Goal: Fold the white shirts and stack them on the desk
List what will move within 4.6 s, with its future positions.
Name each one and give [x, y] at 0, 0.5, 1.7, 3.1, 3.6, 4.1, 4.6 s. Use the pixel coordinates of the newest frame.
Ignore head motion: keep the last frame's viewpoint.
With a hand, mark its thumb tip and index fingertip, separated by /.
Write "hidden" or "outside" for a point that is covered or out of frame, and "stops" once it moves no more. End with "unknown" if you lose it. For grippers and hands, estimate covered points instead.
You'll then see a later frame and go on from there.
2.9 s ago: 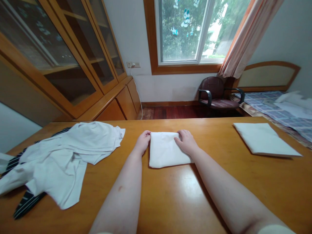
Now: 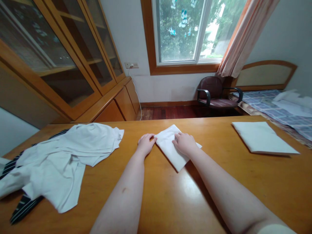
folded white shirt: [175, 147] [174, 156] [176, 157] [176, 158] [177, 157] [174, 151] [168, 143]
left hand: [156, 138]/[156, 137] [158, 139]/[158, 138] [160, 140]/[160, 137] [161, 137]/[160, 136] [159, 135]/[159, 131] [165, 148]/[166, 133] [160, 139]/[157, 128]
right hand: [174, 140]/[176, 139] [178, 143]/[179, 137] [179, 133]/[181, 135] [178, 135]/[175, 134] [179, 134]/[177, 131] [182, 128]/[179, 128] [177, 137]/[172, 139]

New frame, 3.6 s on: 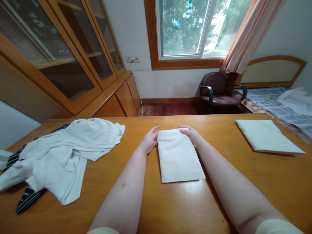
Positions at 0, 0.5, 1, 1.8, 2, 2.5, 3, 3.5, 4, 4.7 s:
folded white shirt: [178, 154] [176, 148] [169, 140] [166, 143] [168, 142] [170, 156] [169, 146] [170, 145] [172, 145] [170, 147]
left hand: [161, 132]/[161, 127] [167, 144]/[168, 129] [162, 136]/[159, 124] [149, 127]/[150, 128] [148, 129]/[153, 129] [159, 139]/[159, 127] [156, 130]/[156, 128] [155, 128]/[153, 130] [156, 129]/[156, 129] [156, 129]/[156, 130]
right hand: [181, 131]/[179, 128] [185, 125]/[181, 125] [179, 134]/[174, 136] [179, 145]/[173, 142] [181, 139]/[176, 139] [183, 145]/[179, 147] [183, 127]/[178, 134] [183, 127]/[178, 132] [184, 126]/[181, 131] [180, 136]/[177, 135]

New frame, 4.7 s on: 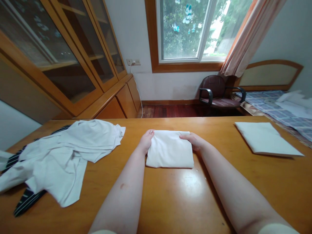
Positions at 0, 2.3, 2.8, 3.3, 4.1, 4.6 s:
folded white shirt: [170, 149] [265, 133] hidden hidden [271, 133] [279, 135]
left hand: [156, 130]/[156, 132] [148, 129]/[154, 131] [149, 129]/[154, 132] stops
right hand: [180, 138]/[177, 137] [286, 130]/outside unknown

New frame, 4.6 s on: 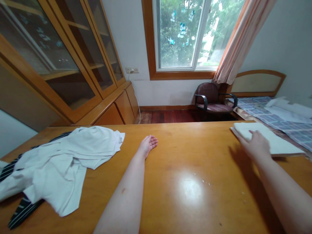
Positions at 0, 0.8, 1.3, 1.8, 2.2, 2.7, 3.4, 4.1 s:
white button-up shirt: [92, 145] [96, 144] [93, 142] [121, 149] [145, 155] [165, 163] [172, 165] [168, 159]
left hand: [150, 135]/[153, 137] [130, 136]/[127, 134] [101, 146]/[101, 149] unknown
right hand: [237, 137]/[245, 133] [182, 151]/[186, 156] [182, 151]/[186, 156] [182, 150]/[185, 156] [182, 151]/[185, 156] [182, 150]/[182, 152] [193, 142]/[189, 141] [215, 136]/[219, 135]

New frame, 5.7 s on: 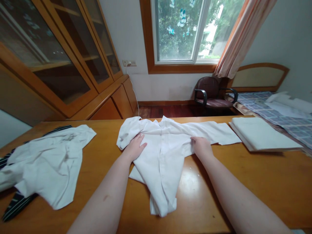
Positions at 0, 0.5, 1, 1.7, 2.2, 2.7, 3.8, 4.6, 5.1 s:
white button-up shirt: [161, 151] [162, 144] [162, 161] [162, 167] [161, 166] [161, 167] [167, 147] [164, 141] [163, 141]
left hand: [146, 143]/[144, 137] [148, 146]/[146, 142] [149, 145]/[146, 137] [133, 139]/[136, 136] [149, 143]/[149, 135] [146, 141]/[147, 138] [150, 145]/[148, 147] [144, 144]/[137, 138] [142, 140]/[144, 136]
right hand: [193, 140]/[190, 140] [181, 146]/[183, 141] [185, 142]/[186, 138] [201, 137]/[199, 135] [183, 144]/[183, 133] [187, 141]/[185, 138] [185, 144]/[187, 138] [191, 139]/[195, 134] [189, 138]/[190, 137]

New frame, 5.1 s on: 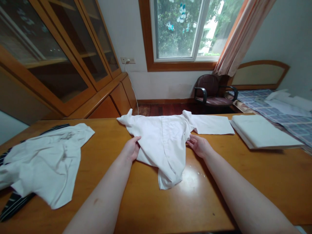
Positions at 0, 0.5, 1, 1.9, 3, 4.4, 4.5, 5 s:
white button-up shirt: [163, 139] [163, 139] [161, 138] [161, 137] [163, 138] [167, 150] stops
left hand: [141, 138]/[144, 134] [147, 144]/[148, 132] [142, 141]/[141, 134] [138, 141]/[135, 138] [133, 149]/[130, 151] [122, 179]/[120, 177] [121, 180]/[117, 178] [152, 138]/[149, 129]
right hand: [189, 136]/[190, 135] [185, 142]/[185, 135] [187, 138]/[185, 133] [184, 142]/[182, 138] [198, 147]/[202, 150] [189, 167]/[187, 150] [190, 168]/[188, 150] unknown

